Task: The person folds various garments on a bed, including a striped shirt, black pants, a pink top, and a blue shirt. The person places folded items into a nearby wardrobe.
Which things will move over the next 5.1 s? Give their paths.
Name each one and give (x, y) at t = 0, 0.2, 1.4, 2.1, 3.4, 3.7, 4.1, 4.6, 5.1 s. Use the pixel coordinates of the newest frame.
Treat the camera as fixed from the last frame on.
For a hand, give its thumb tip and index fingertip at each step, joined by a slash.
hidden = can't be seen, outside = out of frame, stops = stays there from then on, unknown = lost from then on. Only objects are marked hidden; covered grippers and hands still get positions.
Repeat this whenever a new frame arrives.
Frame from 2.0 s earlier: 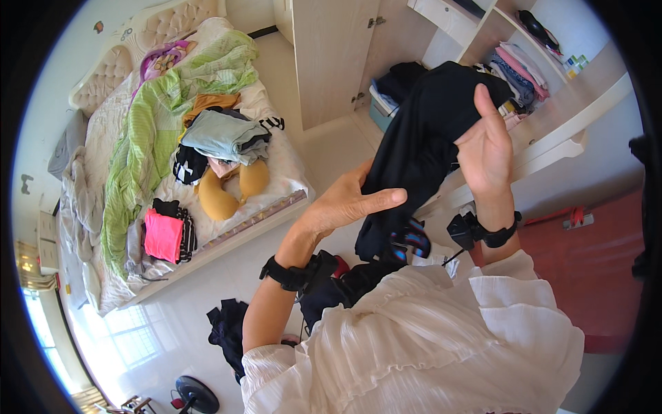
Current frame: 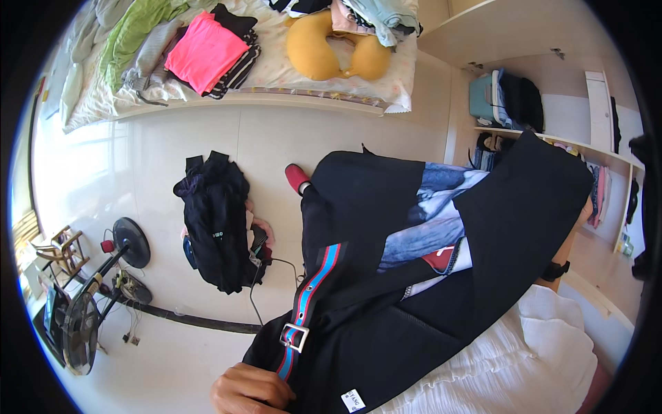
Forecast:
black printed top with striped buckle strap: (424, 274) (385, 272) hidden hidden (96, 183) (81, 184) (41, 232) (46, 246) (60, 291)

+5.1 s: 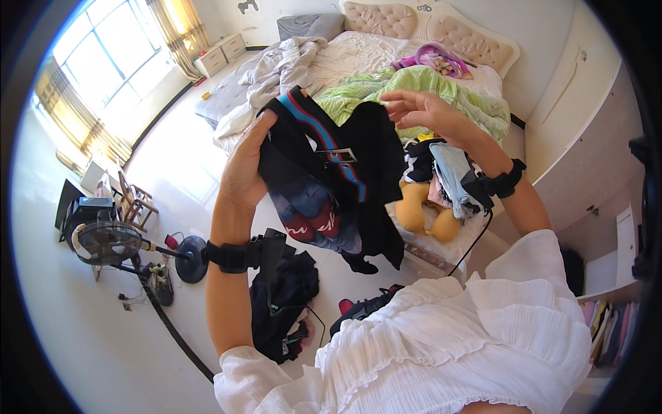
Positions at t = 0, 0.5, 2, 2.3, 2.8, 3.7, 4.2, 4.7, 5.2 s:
black printed top with striped buckle strap: (331, 186) (315, 212) (271, 188) (289, 221) (345, 319) (408, 374) (400, 377) (383, 374) (265, 272)
left hand: (272, 111)/(292, 103) (241, 136)/(251, 136) (129, 164)/(147, 176) (165, 172)/(169, 201) (193, 309)/(195, 322) outside outside (227, 403)/outside (223, 215)/(213, 194)
right hand: (397, 108)/(383, 98) (394, 80)/(375, 86) (434, 96)/(409, 96) (418, 77)/(401, 83) (448, 150)/(442, 160) (489, 283)/(506, 278) (490, 293)/(506, 281) (454, 274)/(466, 270) (256, 190)/(264, 201)

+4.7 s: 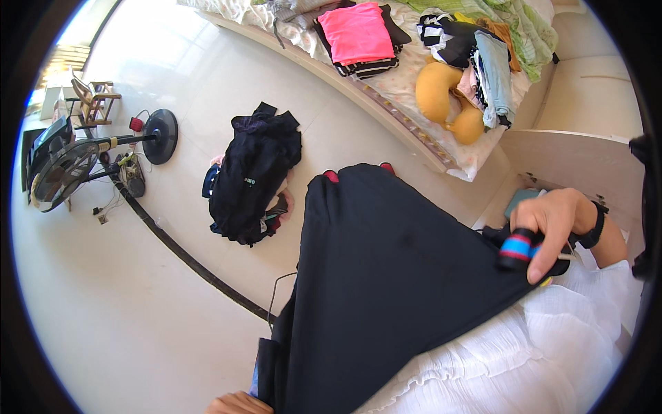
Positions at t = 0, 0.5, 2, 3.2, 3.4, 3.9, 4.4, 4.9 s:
black printed top with striped buckle strap: (372, 285) (239, 149) (272, 145) stops
light blue T-shirt: (494, 77) (494, 77) (494, 77) (529, 53) (519, 58) (513, 50) (508, 59) (523, 54)
left hand: outside (98, 223)/(80, 139) (279, 259)/(277, 255) (437, 103)/(431, 102) (461, 85)/(449, 79) (491, 78)/(476, 74) (458, 56)/(460, 62) (421, 38)/(424, 48)
right hand: (526, 282)/(532, 271) (176, 94)/(209, 115) (450, 176)/(448, 180) (495, 84)/(496, 82) (482, 86)/(482, 83) (498, 90)/(500, 87) (499, 88)/(499, 90) (536, 86)/(534, 83)

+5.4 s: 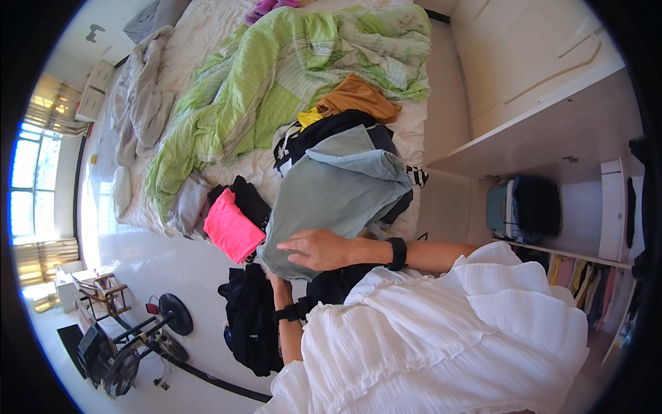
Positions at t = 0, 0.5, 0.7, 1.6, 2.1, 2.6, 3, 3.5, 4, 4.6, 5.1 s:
light blue T-shirt: (333, 197) (335, 194) (339, 190) (353, 181) (364, 171) (349, 165) (274, 328) (165, 399) (171, 382) (192, 400) outside
left hand: (274, 250)/(279, 247) (321, 250)/(314, 244) (346, 251)/(335, 239) (313, 261)/(311, 262) (310, 259)/(306, 258) (401, 170)/(388, 156) (169, 250)/(180, 228) unknown
right hand: (293, 252)/(285, 239) (375, 171)/(377, 159) (388, 148)/(393, 147) (407, 179)/(413, 169) (446, 135)/(439, 142) (413, 183)/(401, 168) (487, 100)/(450, 89) unknown

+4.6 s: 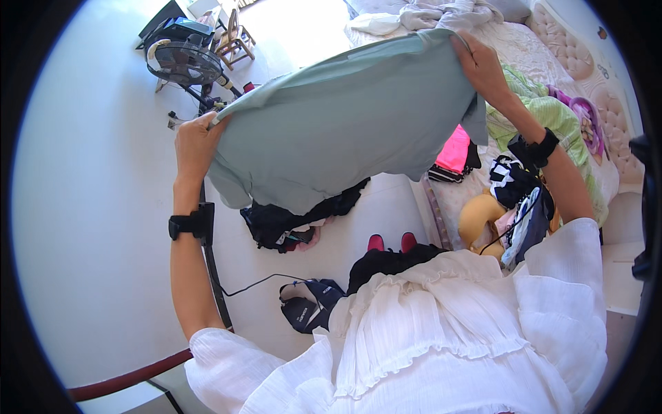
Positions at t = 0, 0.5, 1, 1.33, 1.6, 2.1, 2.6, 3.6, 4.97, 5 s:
light blue T-shirt: (341, 124) (391, 223) (390, 289) (401, 305) (398, 296) (430, 209) (464, 175) (280, 189) (296, 191) (296, 191)
left hand: (225, 110)/(215, 120) (284, 267)/(288, 253) (346, 332)/(343, 337) (343, 332)/(338, 343) (325, 314)/(325, 322) (354, 149)/(350, 164) (405, 94)/(396, 113) (213, 194)/(215, 198) (512, 222)/(507, 230) (506, 222)/(500, 230)
right hand: (453, 36)/(452, 32) (488, 193)/(478, 186) (486, 297)/(487, 303) (483, 303)/(488, 307) (480, 267)/(487, 276) (506, 193)/(498, 196) (545, 182)/(532, 183) (501, 227)/(497, 226) (525, 237)/(524, 236) (515, 235)/(513, 232)

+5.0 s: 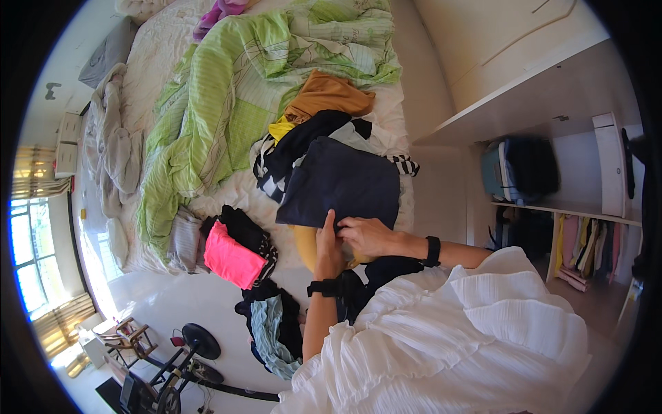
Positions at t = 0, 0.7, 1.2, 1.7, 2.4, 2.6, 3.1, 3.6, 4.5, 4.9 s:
navy blue shorts: (343, 186) (336, 194) (330, 221) (327, 227) (316, 293) (288, 355) (325, 374) (327, 362) (349, 351) (330, 361)
left hand: (331, 216)/(341, 217) (316, 231)/(314, 236) (301, 280)/(306, 274) (303, 289)/(309, 281) (286, 331)/(282, 329) (287, 369)/(281, 358) (332, 387)/(314, 376) (356, 398)/(344, 391) (369, 394)/(361, 392) (349, 397)/(345, 397)
right hand: (347, 240)/(344, 237) (364, 205)/(363, 199) (355, 203)/(351, 187) (355, 205)/(351, 186) (359, 310)/(337, 302) (332, 357)/(317, 348) (331, 376)/(333, 370) (360, 334)/(344, 318) (401, 322)/(390, 316) (358, 333)/(342, 331)

